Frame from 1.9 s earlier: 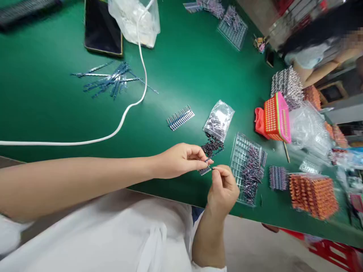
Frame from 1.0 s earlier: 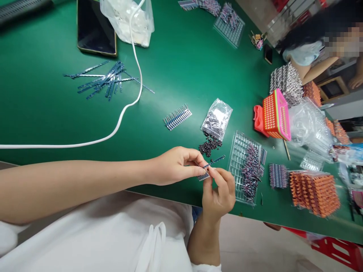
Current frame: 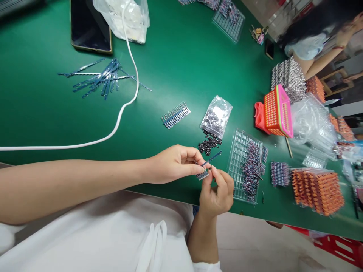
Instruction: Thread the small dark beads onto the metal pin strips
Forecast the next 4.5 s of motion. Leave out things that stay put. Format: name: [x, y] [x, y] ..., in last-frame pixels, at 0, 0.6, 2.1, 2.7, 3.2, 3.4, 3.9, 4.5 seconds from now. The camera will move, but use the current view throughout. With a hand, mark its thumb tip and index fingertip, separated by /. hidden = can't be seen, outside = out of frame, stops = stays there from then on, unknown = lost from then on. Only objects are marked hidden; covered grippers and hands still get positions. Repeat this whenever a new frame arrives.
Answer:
right hand: [209, 171]/[211, 169] [209, 171]/[211, 169] [209, 175]/[208, 176] [209, 175]/[207, 175] [207, 175]/[207, 176] stops

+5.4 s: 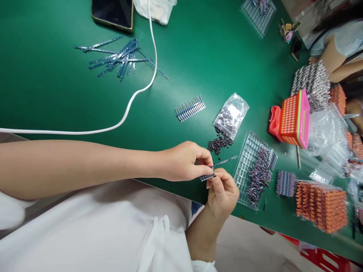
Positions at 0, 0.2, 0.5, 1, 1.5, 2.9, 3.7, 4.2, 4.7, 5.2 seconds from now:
metal pin strip with blue film: [208, 175] [207, 177] [205, 179] [203, 179] [202, 179] [210, 171] [210, 154] [209, 154] [210, 159] [215, 172]
left hand: [213, 173]/[208, 175] [212, 174]/[208, 176] [210, 177]/[205, 179] [208, 176]/[202, 179] [209, 176]/[202, 180] [214, 171]/[208, 172] [215, 152]/[210, 152] [213, 150]/[210, 152] [215, 157]/[211, 158] [220, 174]/[216, 170]
right hand: [215, 176]/[213, 177] [214, 178]/[212, 178] [210, 179]/[211, 176] [208, 178]/[209, 178] [207, 178]/[208, 177] [251, 199]/[248, 195] [231, 184]/[230, 177] [210, 163]/[208, 155] [215, 166]/[212, 167] [221, 171]/[222, 171]

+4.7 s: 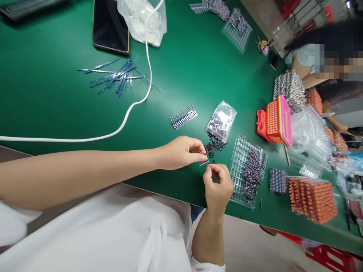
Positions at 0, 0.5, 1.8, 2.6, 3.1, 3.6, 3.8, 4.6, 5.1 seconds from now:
metal pin strip with blue film: [204, 161] [209, 172] [210, 174] [210, 171] [209, 171] [209, 171] [210, 172] [207, 173] [206, 175]
left hand: [208, 159]/[204, 160] [213, 173]/[210, 170] [210, 175]/[209, 175] [211, 170]/[208, 170] [211, 171]/[208, 171] [212, 171]/[209, 171] [211, 172]/[209, 172] [210, 172]/[207, 172] [210, 174]/[206, 173]
right hand: [210, 168]/[207, 169] [214, 171]/[216, 171] [212, 174]/[215, 173] [213, 176]/[213, 176] [212, 176]/[212, 177] [212, 176]/[212, 177] [213, 177]/[213, 177] [210, 176]/[211, 177] [210, 178]/[210, 178]

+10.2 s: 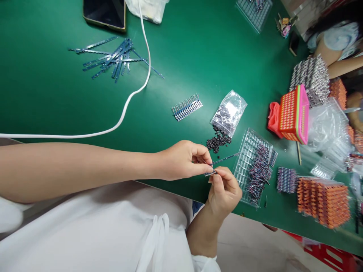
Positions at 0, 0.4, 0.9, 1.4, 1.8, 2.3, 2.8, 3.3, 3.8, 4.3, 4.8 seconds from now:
metal pin strip with blue film: [210, 172] [211, 171] [210, 171] [210, 172] [210, 171] [210, 171] [208, 174] [204, 178] [205, 175] stops
left hand: [213, 171]/[209, 171] [213, 171]/[209, 171] [214, 171]/[209, 170] [215, 170]/[210, 169] [214, 170]/[210, 169] [214, 171]/[209, 170] [212, 172]/[207, 173] [209, 177]/[203, 177] [211, 173]/[204, 174] stops
right hand: [215, 173]/[214, 173] [215, 174]/[214, 173] [215, 172]/[214, 173] [216, 173]/[215, 173] [215, 173]/[214, 174] [215, 172]/[215, 172] [213, 175]/[213, 173] [209, 179]/[209, 176] [211, 176]/[211, 174] stops

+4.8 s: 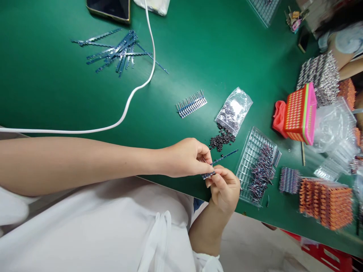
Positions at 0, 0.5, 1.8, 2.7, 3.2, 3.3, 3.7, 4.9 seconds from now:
metal pin strip with blue film: [209, 173] [207, 176] [204, 177] [217, 165] [214, 187] [216, 180] [215, 155] [214, 148]
left hand: [213, 171]/[208, 172] [213, 174]/[206, 174] [208, 175]/[203, 176] [220, 167]/[213, 166] [221, 185]/[210, 190] [221, 177]/[210, 179] [221, 154]/[211, 154] [217, 146]/[211, 147]
right hand: [214, 174]/[212, 172] [212, 176]/[212, 173] [209, 176]/[208, 175] [220, 170]/[217, 169] [219, 188]/[217, 186] [231, 191]/[229, 190] [249, 193]/[251, 189] [227, 177]/[221, 160]

